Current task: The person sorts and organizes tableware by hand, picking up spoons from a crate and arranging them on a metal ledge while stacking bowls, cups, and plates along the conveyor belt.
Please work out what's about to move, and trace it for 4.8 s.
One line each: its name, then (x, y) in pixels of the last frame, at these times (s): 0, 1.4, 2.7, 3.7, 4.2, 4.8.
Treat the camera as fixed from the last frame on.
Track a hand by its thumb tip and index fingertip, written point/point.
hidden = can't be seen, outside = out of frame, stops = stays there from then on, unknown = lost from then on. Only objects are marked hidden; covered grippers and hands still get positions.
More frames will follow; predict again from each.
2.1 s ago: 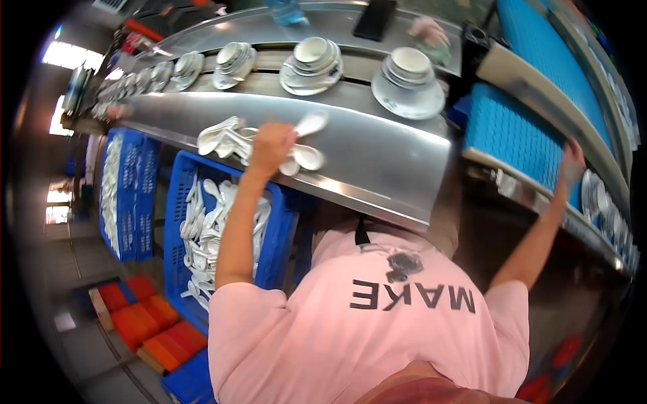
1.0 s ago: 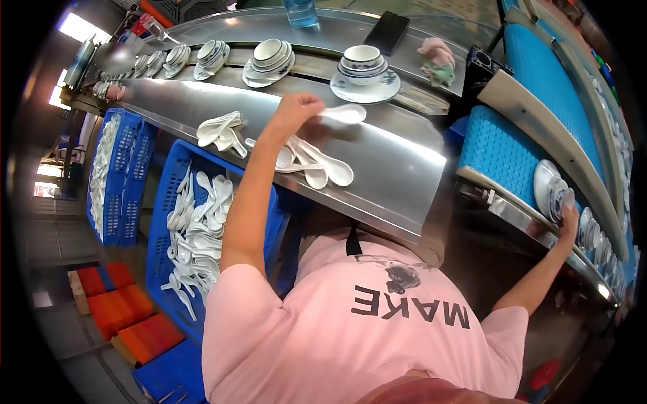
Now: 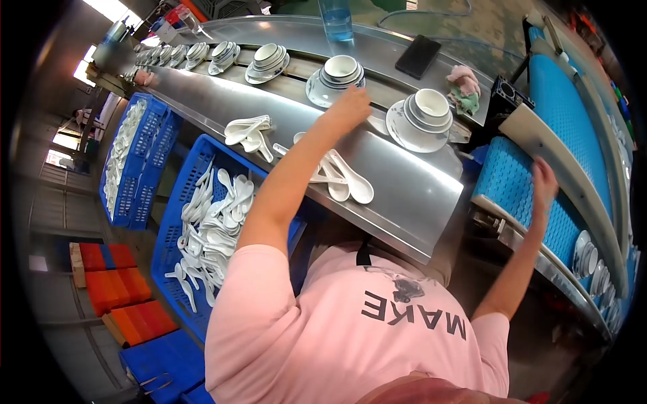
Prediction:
stacked plate, bowls and cup: (584, 255) (548, 212) (354, 76) stops
stacked plate, bowls and cup: (600, 280) (600, 280) (585, 249) (479, 138) (254, 108) (254, 108)
stacked plate, bowls and cup: hidden hidden (604, 265) (604, 265) (604, 265) (594, 255)
white ceramic spoon: (375, 123) (337, 102) hidden hidden hidden hidden
white ceramic spoon: (351, 179) (351, 179) (363, 110) (329, 94) hidden hidden
white ceramic spoon: hidden hidden (340, 103) (332, 138) (342, 122) (343, 143)
left hand: (358, 112)/(362, 114) (327, 136)/(326, 120) (342, 116)/(341, 99) (339, 144)/(341, 133) (364, 124)/(358, 116) (362, 159)/(353, 149)
right hand: (537, 166)/(539, 158) (569, 208)/(567, 206) (591, 239)/(595, 237) (473, 125)/(473, 109) (549, 183)/(551, 177) (566, 239)/(566, 244)

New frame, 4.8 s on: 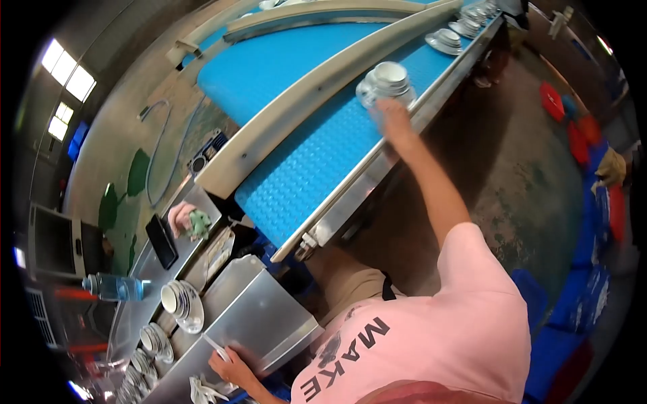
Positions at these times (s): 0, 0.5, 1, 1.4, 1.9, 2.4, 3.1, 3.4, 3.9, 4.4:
stacked plate, bowls and cup: (386, 88) (356, 120) (207, 288) (159, 344) stops
white ceramic spoon: (216, 347) (213, 354) (206, 344) (191, 341) (221, 367) stops
bunch of white spoons: hidden hidden hidden hidden hidden (255, 402) (255, 397) (256, 403) outside (211, 360)
left hand: (226, 351)/(217, 352) (225, 354)/(212, 355) (210, 350)/(206, 346) (189, 343)/(189, 337) (223, 376)/(208, 374) outside (268, 402)/outside outside outside (221, 376)/(196, 365)
right hand: (370, 111)/(378, 110) (353, 104)/(357, 89) (223, 237)/(213, 230) (181, 291)/(179, 278) (313, 293)/(312, 290) (313, 286)/(311, 282) (312, 284)/(309, 280) (308, 284)/(306, 280) (307, 283)/(304, 278) (312, 286)/(309, 282)

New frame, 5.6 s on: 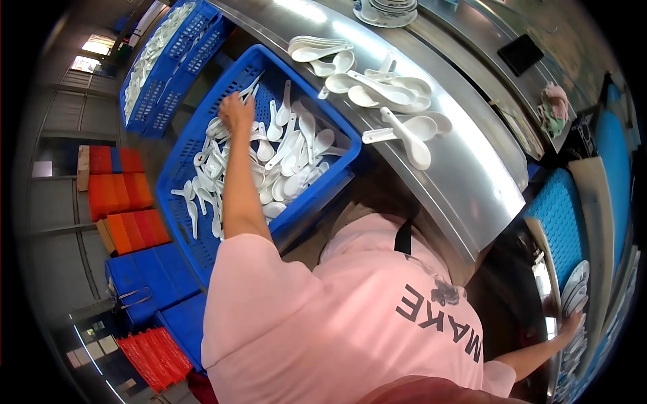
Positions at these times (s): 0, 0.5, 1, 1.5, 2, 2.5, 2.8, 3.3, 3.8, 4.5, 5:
stacked plate, bowls and cup: (576, 290) (541, 139) (472, 63) stops
stacked plate, bowls and cup: hidden (599, 311) (599, 311) (599, 311) (599, 311) (599, 311) (599, 311) (599, 311) (599, 311) (584, 258) (565, 163)
nested bunch of white spoons: (239, 103) (267, 108) (246, 97) (294, 53) (424, 60) (396, 37) (395, 29) (458, 158) (458, 170) stops
white ceramic spoon: hidden hidden hidden hidden (449, 79) (452, 76) (468, 80) stops
white ceramic spoon: hidden hidden hidden hidden hidden hidden hidden hidden hidden (501, 87) (534, 167)
left hand: (252, 97)/(236, 94) (273, 120)/(265, 101) (262, 113)/(248, 104) (316, 78)/(302, 62) (430, 83)/(456, 72) (425, 67)/(433, 59) (442, 52)/(441, 48) (466, 221)/(465, 220) (475, 103)/(474, 98) (441, 67)/(452, 59) (486, 141)/(497, 138)
right hand: (579, 307)/(578, 301) (564, 162)/(567, 148) (494, 67)/(494, 62) (578, 276)/(583, 270) (579, 279)/(580, 273) (579, 280)/(580, 274) (575, 291)/(578, 286) (460, 219)/(463, 207) (454, 212)/(458, 203) (578, 261)/(585, 247) (544, 151)/(544, 142)

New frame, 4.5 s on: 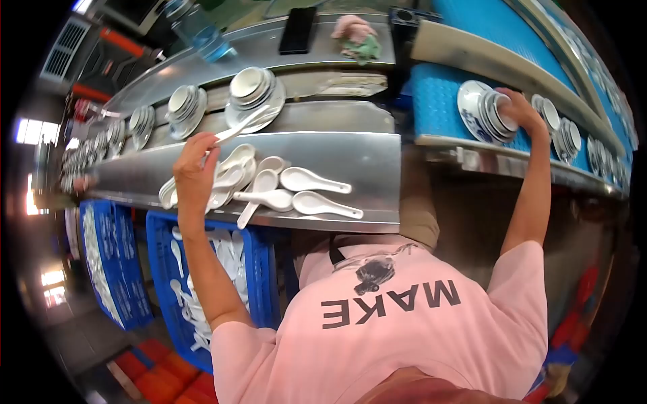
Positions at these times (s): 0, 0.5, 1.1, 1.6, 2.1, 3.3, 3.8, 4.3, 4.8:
stacked plate, bowls and cup: (487, 112) (348, 94) (150, 124) stops
stacked plate, bowls and cup: (546, 114) (546, 114) (515, 104) (455, 110) (298, 133) (232, 105) stops
stacked plate, bowls and cup: (567, 139) (567, 139) (567, 139) (567, 139) (567, 139) (407, 105) (338, 105) (278, 88) (278, 88)
stacked plate, bowls and cup: hidden hidden hidden hidden (576, 156) (576, 156) (576, 156) (554, 130) (503, 116)
white ceramic spoon: (241, 126) (319, 139) (232, 144) (232, 144) (232, 144) (232, 144) hidden hidden hidden
handful of white spoons: hidden hidden (182, 244) (185, 232) (211, 249) (204, 268) (195, 143) (208, 116) (281, 105)
left hand: (215, 150)/(214, 138) (290, 154)/(292, 144) (174, 238)/(167, 237) (190, 238)/(180, 229) (224, 257)/(211, 246) (210, 274)/(201, 266) (196, 152)/(186, 150) (212, 120)/(205, 119) (286, 110)/(276, 105)
right hand: (501, 108)/(496, 91) (367, 82)/(364, 74) (528, 89)/(523, 80) (495, 92)/(485, 88) (360, 86)/(357, 79) (423, 85)/(417, 70) (371, 70)/(369, 61) (571, 129)/(577, 131) (520, 123)/(518, 108)

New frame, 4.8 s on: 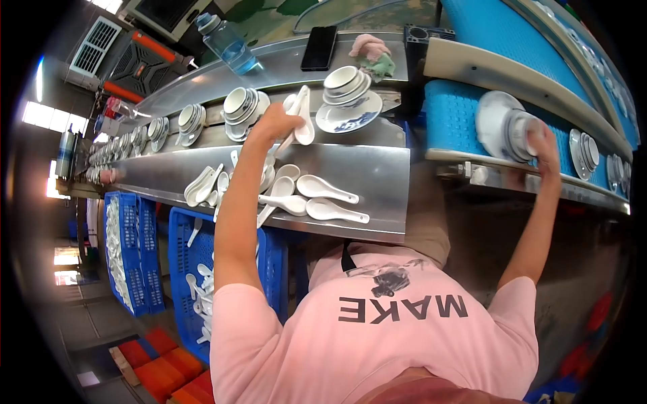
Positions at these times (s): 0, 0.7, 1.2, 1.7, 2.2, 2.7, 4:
stacked plate, bowls and cup: (508, 127) (368, 107) stops
stacked plate, bowls and cup: (583, 154) (583, 154) (560, 147) (475, 120) (375, 112) (346, 112) (346, 112)
stacked plate, bowls and cup: hidden (603, 162) (603, 162) (603, 162) (603, 162) (603, 162) (505, 129)
handful of white spoons: (298, 118) (252, 128) (277, 131) (283, 127) (267, 126) (257, 124) (290, 116)
left hand: (303, 123)/(294, 119) (263, 123)/(262, 123) (282, 115)/(282, 119) (294, 122)/(291, 122) (274, 110)/(273, 112) (253, 109)/(262, 110) (299, 115)/(301, 116)
right hand: (527, 134)/(525, 120) (429, 80)/(428, 76) (569, 146)/(572, 152) (502, 127)/(497, 112) (398, 95)/(399, 85) (558, 141)/(562, 137) (524, 123)/(521, 107)

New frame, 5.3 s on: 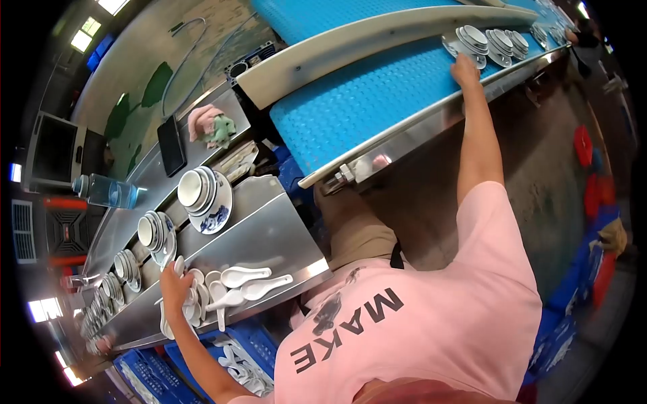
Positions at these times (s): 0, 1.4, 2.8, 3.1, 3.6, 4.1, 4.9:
stacked plate, bowls and cup: (466, 46) (220, 206) (171, 227) stops
stacked plate, bowls and cup: (497, 46) (497, 46) (384, 99) (228, 211) (189, 235) stops
stacked plate, bowls and cup: (517, 44) (517, 44) (517, 44) (517, 44) (517, 44) (448, 64) (193, 209)
nested bunch of white spoons: (244, 276) (244, 276) (244, 276) (244, 276) (244, 276) (240, 256) (166, 266)
white ceramic spoon: (264, 287) (264, 287) (264, 287) (264, 287) (264, 287) (255, 258) (174, 261)
handful of white spoons: (179, 268) (175, 253) (186, 262) (207, 237) (195, 244) (195, 244) hidden
left hand: (189, 274)/(183, 269) (188, 238)/(183, 231) (185, 247)/(190, 246) (205, 227)/(201, 214) (254, 291)/(244, 265) (249, 265)/(242, 255) (174, 265)/(174, 258)
right hand: (455, 63)/(459, 61) (254, 150)/(244, 143) (414, 83)/(405, 69) (265, 145)/(253, 132) (374, 50)/(371, 39) (462, 58)/(466, 64) (206, 173)/(198, 161)

